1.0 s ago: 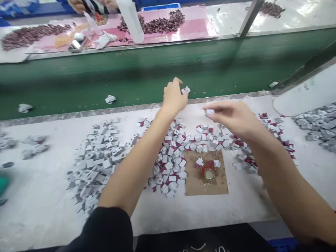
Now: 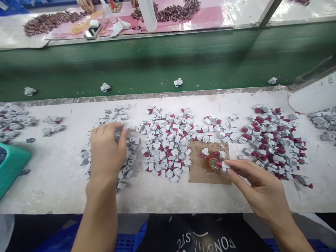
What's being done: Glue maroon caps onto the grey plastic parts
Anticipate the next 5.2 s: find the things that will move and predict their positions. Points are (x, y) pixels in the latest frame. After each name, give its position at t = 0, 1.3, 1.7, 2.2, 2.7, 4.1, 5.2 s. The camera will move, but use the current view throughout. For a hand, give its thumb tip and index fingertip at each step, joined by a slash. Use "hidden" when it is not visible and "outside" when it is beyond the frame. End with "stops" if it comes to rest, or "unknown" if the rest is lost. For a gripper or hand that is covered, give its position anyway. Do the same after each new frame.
grey part with maroon cap: (223, 166) (232, 141) (211, 129) (202, 81) (117, 81) stops
small grey plastic block: hidden (219, 138) (203, 129) (200, 83) (116, 84) stops
grey part with maroon cap: (272, 80) (272, 80) (272, 80) (230, 78) (233, 140) (226, 165) (240, 152)
small grey plastic block: hidden hidden hidden hidden hidden (186, 154) (224, 151)
left hand: (131, 127)/(129, 130) (224, 145)/(223, 140) (210, 132)/(208, 128) (206, 75)/(200, 75) (152, 125)/(157, 122) (192, 154)/(182, 156) (225, 153)/(225, 151)
right hand: (227, 169)/(222, 164) (229, 144)/(223, 136) (216, 124)/(208, 118) (226, 82)/(223, 79) (232, 146)/(229, 141) (227, 167)/(222, 163) (237, 153)/(228, 146)

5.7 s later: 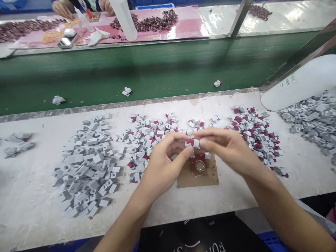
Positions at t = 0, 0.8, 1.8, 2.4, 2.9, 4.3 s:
grey part with maroon cap: (194, 143) (185, 87) (148, 96) stops
small grey plastic block: (188, 143) (183, 89) (145, 98) stops
grey part with maroon cap: (217, 83) (199, 97) (209, 168) (208, 173) (210, 171) (210, 162)
small grey plastic block: hidden hidden (126, 180) (136, 173) (176, 182) (199, 159)
left hand: (193, 146)/(192, 142) (189, 83)/(184, 80) (125, 177)/(122, 171) (132, 175)/(127, 174) (180, 183)/(172, 184) (202, 161)/(205, 161)
right hand: (195, 140)/(189, 135) (196, 99)/(197, 96) (213, 170)/(210, 162) (214, 174)/(210, 169) (214, 172)/(208, 164) (213, 163)/(210, 156)

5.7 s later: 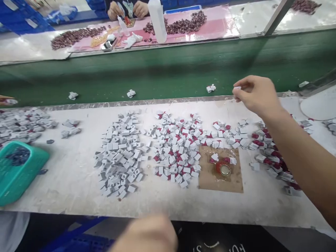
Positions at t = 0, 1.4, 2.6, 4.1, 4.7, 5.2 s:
grey part with maroon cap: (237, 90) (244, 173) (273, 164) (206, 94) stops
small grey plastic block: hidden (210, 175) (247, 162) (202, 95) stops
grey part with maroon cap: (303, 84) (303, 84) (303, 84) (242, 100) (242, 167) (244, 170)
small grey plastic block: hidden hidden hidden (144, 174) (140, 153) (197, 166)
left hand: (161, 188)/(163, 181) (205, 175)/(209, 168) (242, 164)/(244, 161) (139, 178)/(144, 169) (147, 155)/(143, 152) (197, 165)/(197, 163)
right hand: (235, 94)/(232, 92) (240, 176)/(234, 171) (251, 167)/(248, 159) (237, 104)/(238, 100) (244, 167)/(245, 160) (242, 172)/(239, 167)

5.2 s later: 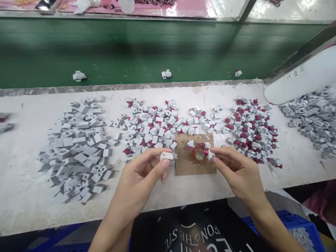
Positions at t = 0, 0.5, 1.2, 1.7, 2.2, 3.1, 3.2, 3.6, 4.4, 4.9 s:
grey part with maroon cap: (209, 153) (208, 154) (219, 147) (208, 146) (188, 67) (156, 65) stops
small grey plastic block: (166, 156) (166, 151) (204, 148) (198, 147) (185, 70) (153, 68) stops
grey part with maroon cap: (238, 73) (238, 73) (238, 73) (238, 73) (218, 75) (199, 76) (200, 89) (220, 154) (212, 158) (208, 157)
small grey plastic block: hidden hidden hidden hidden hidden (90, 140) (92, 138) (147, 149) (183, 158) (184, 156)
left hand: (167, 155)/(169, 153) (172, 153)/(173, 147) (208, 151)/(209, 147) (201, 150)/(202, 143) (196, 156)/(192, 146) (101, 136)/(98, 136) (101, 134)/(99, 134) (151, 148)/(148, 143) (187, 159)/(185, 155) (188, 158)/(187, 154)
right hand: (212, 157)/(210, 152) (210, 159)/(203, 155) (217, 150)/(215, 143) (204, 149)/(200, 142) (189, 73)/(186, 71) (197, 76)/(194, 77) (197, 90)/(195, 88) (221, 154)/(217, 150) (212, 160)/(210, 155) (211, 160)/(205, 156)

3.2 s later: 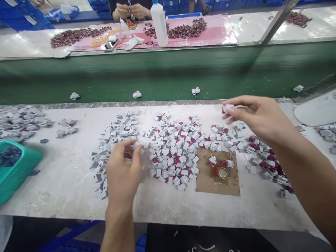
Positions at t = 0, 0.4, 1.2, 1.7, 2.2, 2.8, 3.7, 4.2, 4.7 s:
grey part with maroon cap: (227, 109) (250, 175) (240, 177) (236, 175) (235, 177) (248, 173) (210, 99) (217, 94) (152, 92)
small grey plastic block: (135, 145) (180, 159) (208, 171) (210, 171) (212, 170) (232, 171) (207, 100) (182, 97) (150, 94)
grey part with maroon cap: (298, 88) (298, 88) (298, 88) (298, 88) (298, 88) (298, 88) (232, 89) (247, 142) (254, 170)
left hand: (142, 142)/(139, 142) (186, 160)/(180, 154) (215, 174)/(212, 170) (215, 174)/(213, 169) (217, 173)/(217, 168) (239, 174)/(241, 170) (209, 101)/(213, 98) (213, 103)/(219, 96) (143, 135)/(146, 133)
right hand: (225, 110)/(223, 107) (249, 174)/(243, 168) (239, 179)/(236, 173) (238, 178)/(231, 173) (237, 179)/(232, 174) (251, 174)/(246, 167) (229, 90)/(222, 86) (253, 147)/(246, 142) (256, 176)/(253, 167)

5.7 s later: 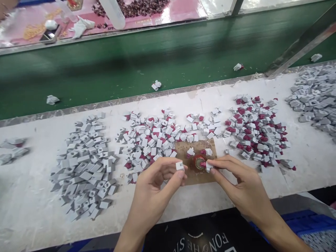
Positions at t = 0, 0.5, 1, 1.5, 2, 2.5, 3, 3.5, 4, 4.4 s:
grey part with maroon cap: (207, 166) (218, 157) (219, 153) (204, 151) (194, 70) (171, 76) stops
small grey plastic block: (180, 166) (196, 155) (206, 152) (195, 151) (191, 73) (168, 79) stops
grey part with maroon cap: (238, 67) (238, 67) (238, 67) (238, 67) (213, 69) (203, 70) (217, 133) (226, 148) (216, 165) (204, 168)
small grey plastic block: hidden hidden hidden hidden hidden (97, 149) (103, 134) (152, 149) (171, 155) (177, 161)
left hand: (183, 169)/(184, 166) (199, 155)/(200, 154) (210, 154)/(211, 151) (199, 153)/(203, 147) (183, 160)/(180, 147) (104, 149)/(101, 141) (111, 138)/(103, 134) (154, 149)/(158, 146) (175, 158)/(169, 155) (181, 163)/(178, 161)
right hand: (211, 167)/(204, 165) (219, 156)/(215, 151) (220, 153)/(216, 147) (204, 150)/(199, 147) (196, 75)/(192, 73) (200, 70)/(202, 73) (217, 132)/(220, 132) (222, 149)/(219, 140) (216, 164)/(214, 160) (211, 170)/(201, 167)

